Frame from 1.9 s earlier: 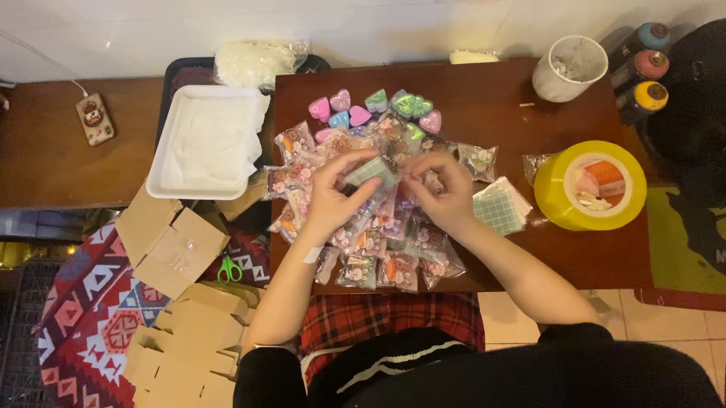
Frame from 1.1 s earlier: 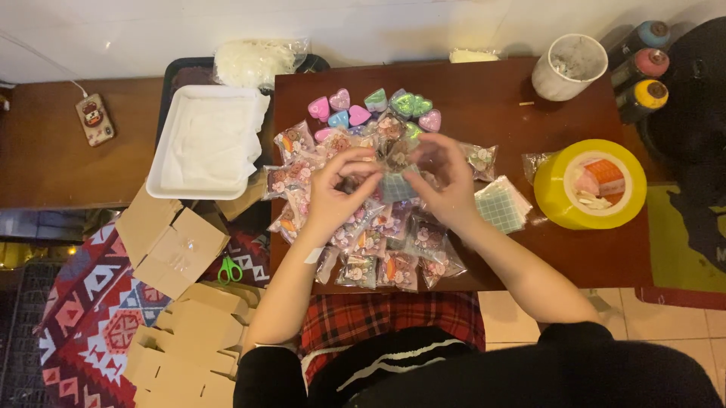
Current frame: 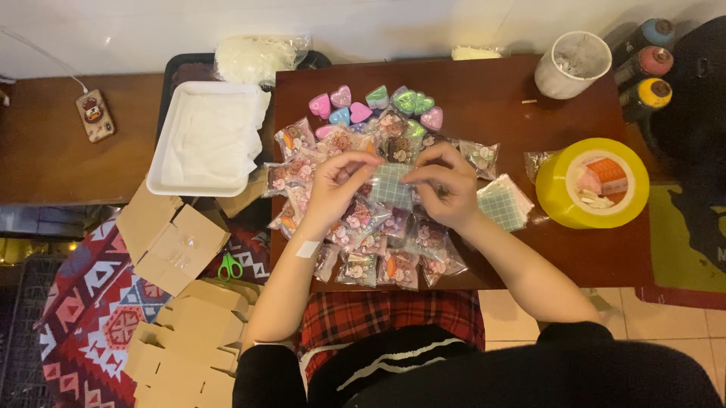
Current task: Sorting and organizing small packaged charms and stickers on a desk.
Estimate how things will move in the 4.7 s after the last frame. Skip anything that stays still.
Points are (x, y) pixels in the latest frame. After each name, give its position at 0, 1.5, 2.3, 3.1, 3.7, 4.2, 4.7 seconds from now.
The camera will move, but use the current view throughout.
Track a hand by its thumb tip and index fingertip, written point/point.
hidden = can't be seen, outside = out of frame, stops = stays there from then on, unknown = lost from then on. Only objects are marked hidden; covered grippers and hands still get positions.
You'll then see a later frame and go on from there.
green grid-backed charm packet: (392, 186) (406, 157) hidden hidden hidden hidden hidden
green grid-backed charm packet: hidden hidden hidden (400, 158) (407, 169) (409, 178) (412, 177)
left hand: (371, 170)/(377, 162) (361, 158)/(363, 141) (388, 184)/(388, 166) (388, 157)/(393, 127) (388, 168)/(392, 156) (382, 169)/(384, 165) (379, 164)/(389, 160)
right hand: (419, 177)/(407, 178) (426, 161)/(438, 147) (453, 179)/(451, 158) (404, 161)/(404, 137) (425, 162)/(427, 156) (429, 165)/(426, 166) (441, 170)/(431, 172)

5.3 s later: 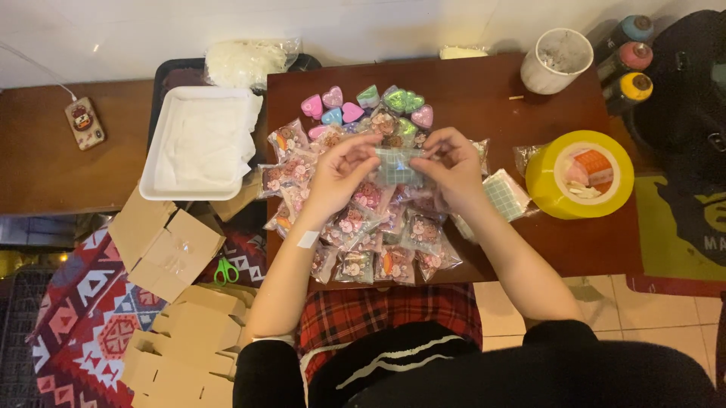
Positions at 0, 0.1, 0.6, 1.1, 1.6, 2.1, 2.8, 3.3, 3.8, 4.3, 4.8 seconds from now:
green grid-backed charm packet: (397, 167) (403, 156) (435, 163) hidden hidden hidden hidden hidden hidden hidden hidden
green grid-backed plastic bag: hidden hidden hidden hidden hidden hidden (483, 219) (473, 207) (370, 116) (364, 139) (358, 146)
stack of green grid bags: (503, 197) (503, 197) (503, 197) (494, 221) (497, 224) (505, 231) (520, 230) (531, 227) (514, 236) stops
pink and blue heart charm: (422, 116) (422, 116) (422, 116) (422, 116) (422, 116) (422, 116) (422, 116) (422, 116) (422, 116) (429, 120) (445, 107)
left hand: (377, 166)/(379, 138) (376, 163)/(375, 132) (340, 167)/(341, 150) (371, 258)/(344, 216) (379, 262)/(334, 217) (422, 260)/(412, 228) (463, 217)/(485, 199) (453, 213)/(467, 208) (352, 128)/(336, 124) (359, 145)/(347, 139) (356, 145)/(344, 142)
right hand: (414, 164)/(426, 146) (420, 158)/(432, 147) (414, 167)/(417, 156) (475, 215)/(491, 185) (508, 201)/(517, 191) (517, 193)/(525, 187) (492, 211)/(495, 203) (480, 202)/(486, 195) (489, 183)/(494, 176) (424, 132)/(437, 98) (442, 115)/(454, 85)

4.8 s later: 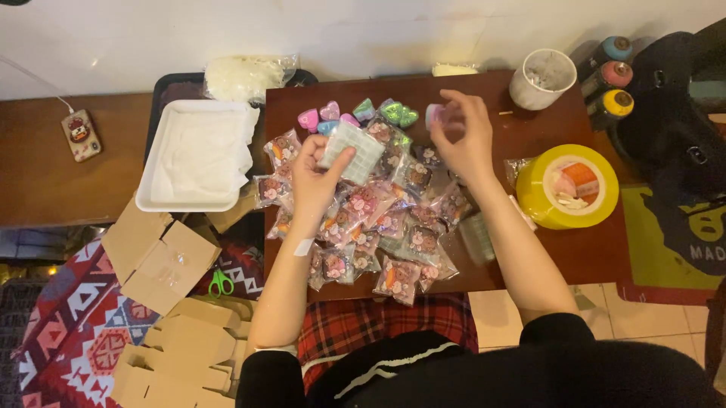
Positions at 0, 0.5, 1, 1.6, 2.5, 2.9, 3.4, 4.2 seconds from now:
green grid-backed plastic bag: (353, 153) (352, 151) (357, 151) (368, 160) (368, 164) (382, 165) (386, 173) (385, 178)
pink and blue heart charm: (436, 117) (392, 165) (388, 160) (388, 166) hidden hidden hidden hidden
left hand: (351, 152)/(339, 149) (351, 153)/(352, 146) (357, 158)/(358, 152) (370, 172)/(371, 160) (373, 172)/(366, 156) (375, 169)/(376, 153) (367, 165)/(366, 160) (368, 166)/(372, 157)
right hand: (432, 125)/(443, 96) (389, 177)/(407, 169) (390, 171)/(400, 167) (385, 178)/(407, 178) (392, 173)/(402, 163) (402, 166)/(410, 153) (407, 155)/(414, 148) (406, 161)/(406, 154)

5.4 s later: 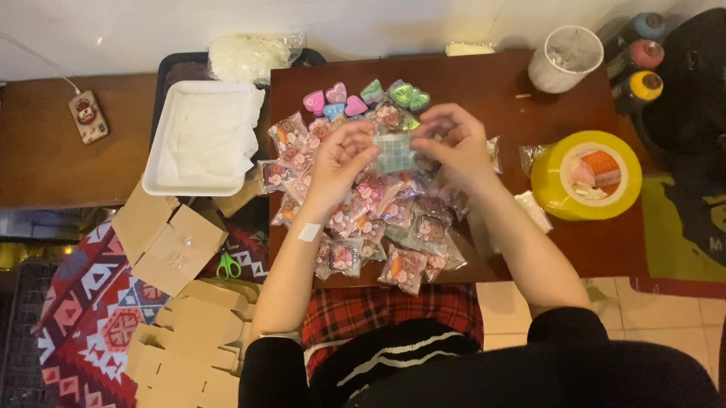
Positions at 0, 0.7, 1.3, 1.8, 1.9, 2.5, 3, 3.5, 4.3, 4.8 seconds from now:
green grid-backed plastic bag: (392, 153) (504, 185) stops
green grid-backed plastic bag: hidden hidden hidden hidden (498, 243) (469, 229) (369, 153) (361, 141) (359, 148) (373, 160)
stack of green grid bags: (526, 215) (507, 229) (509, 229) (548, 252) (546, 256) (532, 244) stops
green glitter heart charm: (410, 121) (410, 121) (410, 121) (410, 121) (410, 121) (410, 121) (410, 121) (413, 125) (395, 156) (395, 147)
left hand: (375, 151)/(372, 125) (350, 180)/(343, 155) (381, 247)/(362, 211) (478, 253)/(492, 217) (478, 247)/(496, 222) (443, 241)/(448, 235) (362, 155)/(355, 149) (357, 145)/(350, 140) (360, 148)/(346, 143) (375, 166)/(366, 159)
right hand: (417, 142)/(423, 117) (503, 212)/(512, 192) (536, 214)/(541, 208) (478, 241)/(488, 236) (478, 243)/(490, 235) (485, 228)/(491, 222) (508, 203)/(508, 194) (423, 142)/(422, 118) (408, 170)/(400, 147) (414, 144)/(405, 146)

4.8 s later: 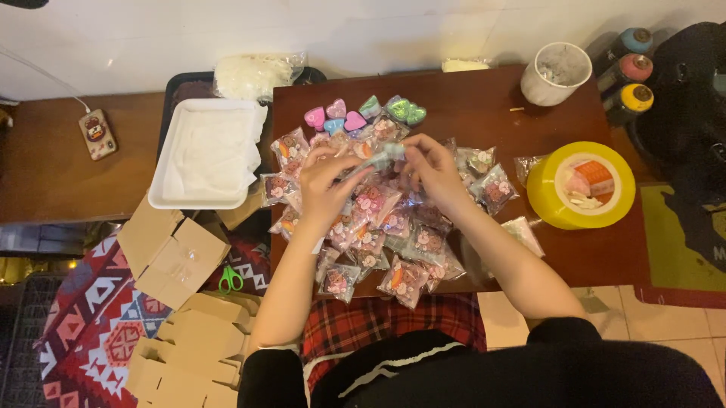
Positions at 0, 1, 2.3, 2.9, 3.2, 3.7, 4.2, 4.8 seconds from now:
green grid-backed plastic bag: (369, 164) (370, 167) (357, 169) (378, 173) (373, 170) (372, 169) (373, 173) (381, 174)
right hand: (409, 149)/(400, 151) (396, 165)/(395, 154) (389, 177)/(383, 162) (394, 168)/(400, 159) (396, 169)/(408, 135) (394, 171)/(404, 147) (395, 169)/(402, 152) (403, 160)/(403, 141)

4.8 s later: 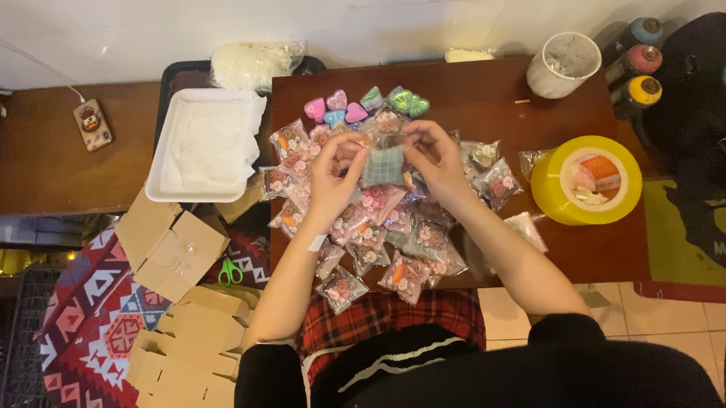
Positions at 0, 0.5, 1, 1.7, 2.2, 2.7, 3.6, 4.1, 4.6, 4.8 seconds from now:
green grid-backed plastic bag: (382, 165) (384, 163) (385, 167) (386, 167) (385, 161) (444, 160) stops
stack of green grid bags: (523, 232) (523, 232) (523, 232) (523, 232) (523, 232) (523, 232) (523, 232) (498, 247) (517, 235) (504, 226)
clear packet with flower print: (341, 290) (341, 290) (341, 290) (341, 290) (341, 290) (341, 290) (380, 237) (467, 202) stops
left hand: (364, 153)/(361, 139) (364, 152)/(364, 139) (363, 154)/(368, 148) (364, 154)/(373, 152) (367, 158)/(363, 131) (355, 155)/(356, 143) (343, 175)/(342, 167) (361, 155)/(361, 142) (382, 163)/(382, 151) (395, 174)/(397, 162)
right hand: (405, 151)/(405, 132) (406, 148)/(402, 136) (408, 149)/(403, 142) (413, 157)/(408, 162) (402, 161)/(406, 132) (471, 175)/(465, 166) (379, 250)/(367, 235) (484, 209)/(510, 206) (526, 204)/(530, 181) (504, 202)/(505, 188)

